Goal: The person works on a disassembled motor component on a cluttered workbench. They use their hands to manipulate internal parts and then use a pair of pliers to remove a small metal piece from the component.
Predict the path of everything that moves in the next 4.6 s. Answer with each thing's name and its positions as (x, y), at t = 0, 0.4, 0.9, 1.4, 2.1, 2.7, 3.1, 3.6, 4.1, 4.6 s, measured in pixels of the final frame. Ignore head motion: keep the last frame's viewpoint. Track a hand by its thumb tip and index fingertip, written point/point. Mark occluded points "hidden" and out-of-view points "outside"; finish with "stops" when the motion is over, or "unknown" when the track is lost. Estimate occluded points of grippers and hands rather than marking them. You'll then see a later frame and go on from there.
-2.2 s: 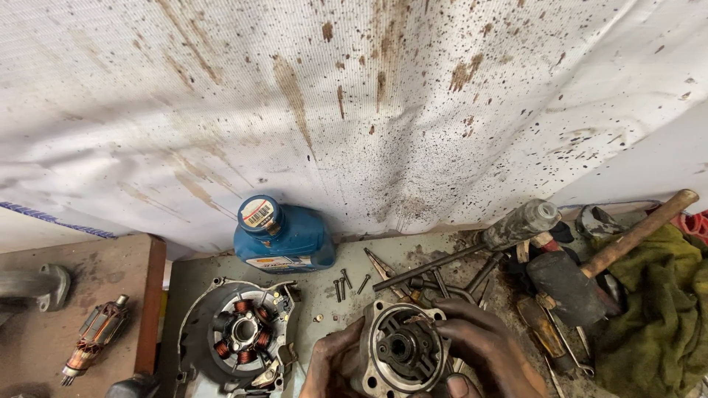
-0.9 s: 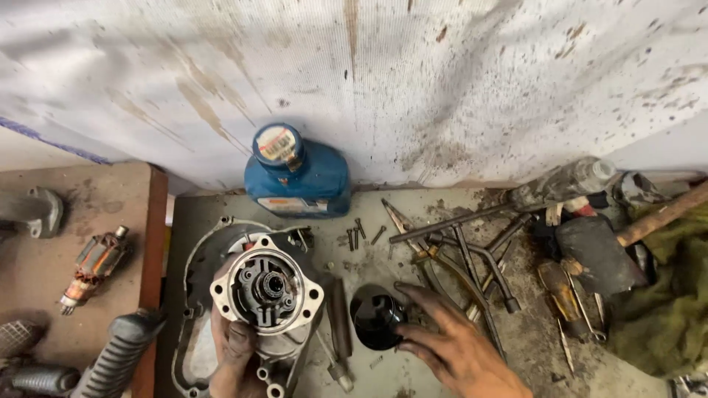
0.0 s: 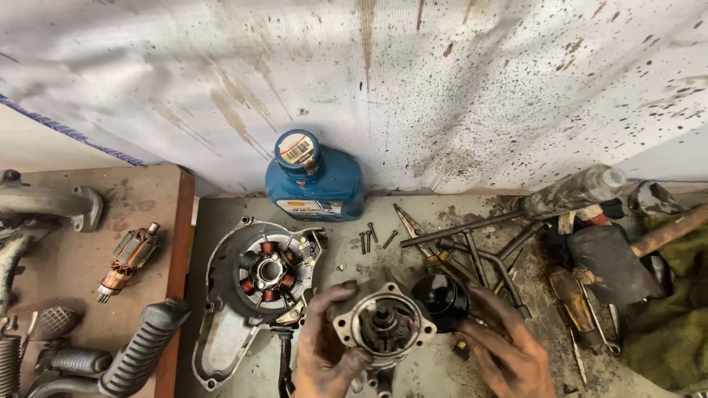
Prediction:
silver metal motor housing with brush plate: (383, 325) (399, 329) (392, 325) (362, 334) (292, 333) (291, 339) (316, 344) (365, 345) (365, 350) (332, 351)
black cylindrical motor casing: (440, 302) (448, 295) (446, 297) (470, 290) (584, 296) (608, 309) (663, 317) (490, 352) (456, 380) (485, 352)
left hand: (365, 351)/(347, 289) (390, 363)/(366, 296) (379, 347)/(363, 291) (330, 336)/(356, 289) (287, 333)/(278, 291) (290, 329)/(276, 295) (312, 333)/(306, 298) (361, 326)/(355, 299) (366, 335)/(360, 307) (325, 337)/(326, 311)
right hand: (466, 340)/(461, 323) (472, 333)/(472, 316) (467, 337)/(470, 320) (500, 326)/(503, 310) (595, 329)/(610, 325) (622, 342)/(630, 341) (674, 353)/(686, 356) (509, 385)/(520, 373) outside (524, 394)/(533, 382)

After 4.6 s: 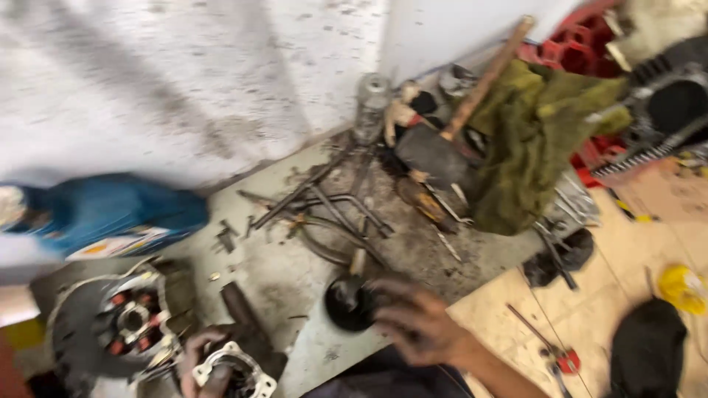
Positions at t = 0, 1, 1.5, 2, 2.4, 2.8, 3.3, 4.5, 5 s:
silver metal motor housing with brush plate: (236, 374) (271, 365) (291, 320) (295, 330) (282, 333) (263, 342) (269, 346) (303, 326) (296, 344)
black cylindrical motor casing: (352, 302) (363, 204) (365, 193) stops
left hand: (219, 367)/(216, 339) (264, 353)/(258, 332) (293, 361)/(273, 288) (309, 368)/(274, 299) (294, 366)/(261, 302) (294, 366)/(243, 307) (288, 376)/(242, 310) (313, 378)/(274, 302) (253, 382)/(281, 309)
right hand: (384, 323)/(380, 312) (376, 232)/(374, 219) (400, 288)/(385, 273) (410, 282)/(404, 260) (372, 293)/(367, 291) (353, 295)/(348, 276) (334, 325)/(333, 319) (354, 299)/(356, 290) (355, 320)/(356, 309)

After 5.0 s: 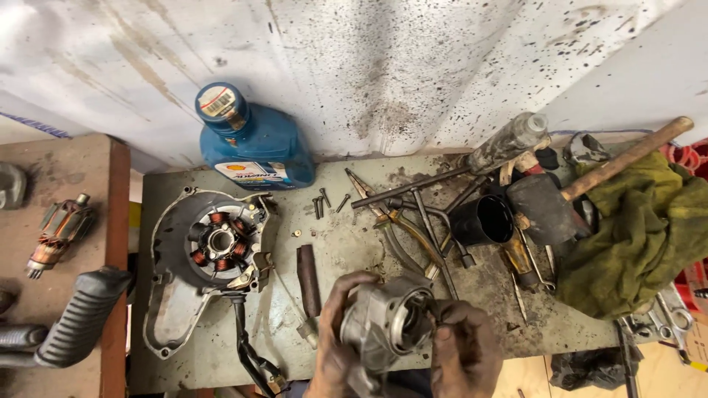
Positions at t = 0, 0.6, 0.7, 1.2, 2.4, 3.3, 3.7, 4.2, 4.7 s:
silver metal motor housing with brush plate: (387, 324) (349, 306) (348, 303) (348, 338) (366, 324) (364, 321) (358, 324) (358, 326) (356, 318)
left hand: (347, 338)/(377, 287) (269, 278)/(321, 244) (268, 281)/(315, 243) (292, 311)/(348, 297) (327, 286)/(363, 280) (324, 291)/(357, 279) (317, 295)/(354, 281) (314, 294)/(329, 258) (308, 290)/(309, 250)
right hand: (446, 329)/(446, 320) (401, 329)/(398, 317) (403, 329)/(401, 314) (417, 366)/(422, 359) (390, 348)/(392, 337) (387, 342)/(389, 329) (388, 346)/(388, 332) (392, 360)/(392, 334) (381, 362)/(386, 328)

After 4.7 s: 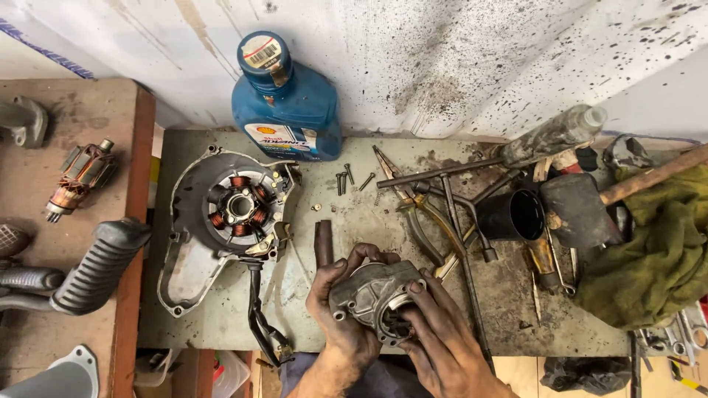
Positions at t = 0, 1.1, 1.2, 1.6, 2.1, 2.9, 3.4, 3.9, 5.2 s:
left hand: (336, 265)/(336, 225) (330, 262)/(346, 231) (332, 261)/(366, 246) (333, 263)/(357, 240) (334, 272)/(380, 261) (339, 276)/(383, 263) (336, 265)/(367, 247) (344, 256)/(393, 255) (349, 271)/(387, 260)
right hand: (400, 345)/(408, 312) (402, 348)/(408, 308) (401, 350)/(405, 309) (400, 347)/(406, 309) (412, 365)/(416, 315) (414, 328)/(420, 311) (421, 343)/(399, 317) (422, 353)/(409, 325) (419, 337)/(418, 315)

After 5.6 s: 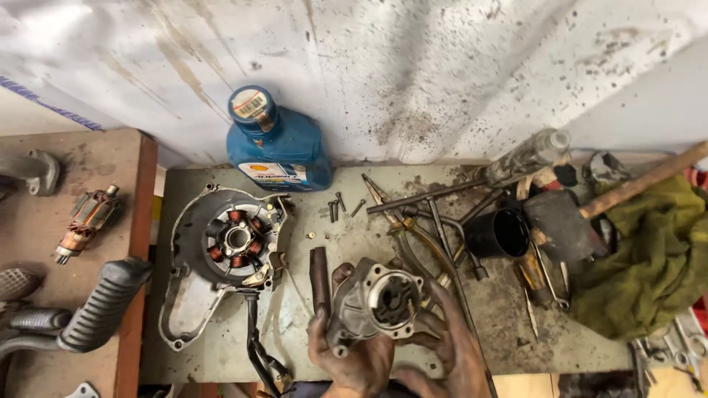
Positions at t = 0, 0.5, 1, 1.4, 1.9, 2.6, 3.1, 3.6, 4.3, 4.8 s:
silver metal motor housing with brush plate: (379, 302) (400, 301) (403, 317) (404, 321) (407, 320) (397, 334) (410, 338) (411, 349) (422, 352) (426, 354)
left hand: (317, 308)/(346, 264) (401, 323)/(380, 285) (415, 351)/(352, 298) (422, 351)/(372, 300) (423, 354)/(364, 301) (370, 340)/(380, 301) (407, 371)/(383, 307) (416, 381)/(388, 314) (419, 385)/(395, 327) (409, 384)/(395, 326)
right hand: (404, 359)/(438, 287) (439, 307)/(436, 271) (414, 331)/(413, 269) (417, 335)/(406, 271) (417, 337)/(414, 276) (410, 364)/(421, 300) (437, 390)/(414, 332) (446, 386)/(423, 338) (468, 396)/(438, 351) outside/(435, 350)

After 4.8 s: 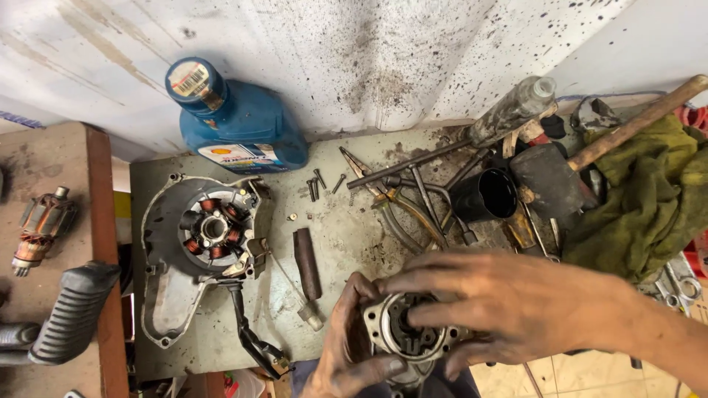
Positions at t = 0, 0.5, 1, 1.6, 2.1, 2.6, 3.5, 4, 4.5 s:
silver metal motor housing with brush plate: (409, 328) (395, 329) (397, 335) (397, 345) (405, 337) (407, 348) (398, 357) stops
left hand: (392, 359)/(378, 300) (372, 357)/(381, 280) (375, 362)/(377, 280) (389, 370)/(372, 282) (394, 363)/(381, 276) (393, 363)/(388, 280) (371, 381)/(399, 315) (375, 393)/(395, 306) (373, 391)/(408, 321)
right hand: (452, 376)/(418, 324) (450, 364)/(405, 324) (457, 369)/(405, 327) (452, 381)/(438, 343) (446, 364)/(437, 334) (462, 358)/(434, 334) outside/(422, 366) outside/(416, 375) outside/(419, 391)

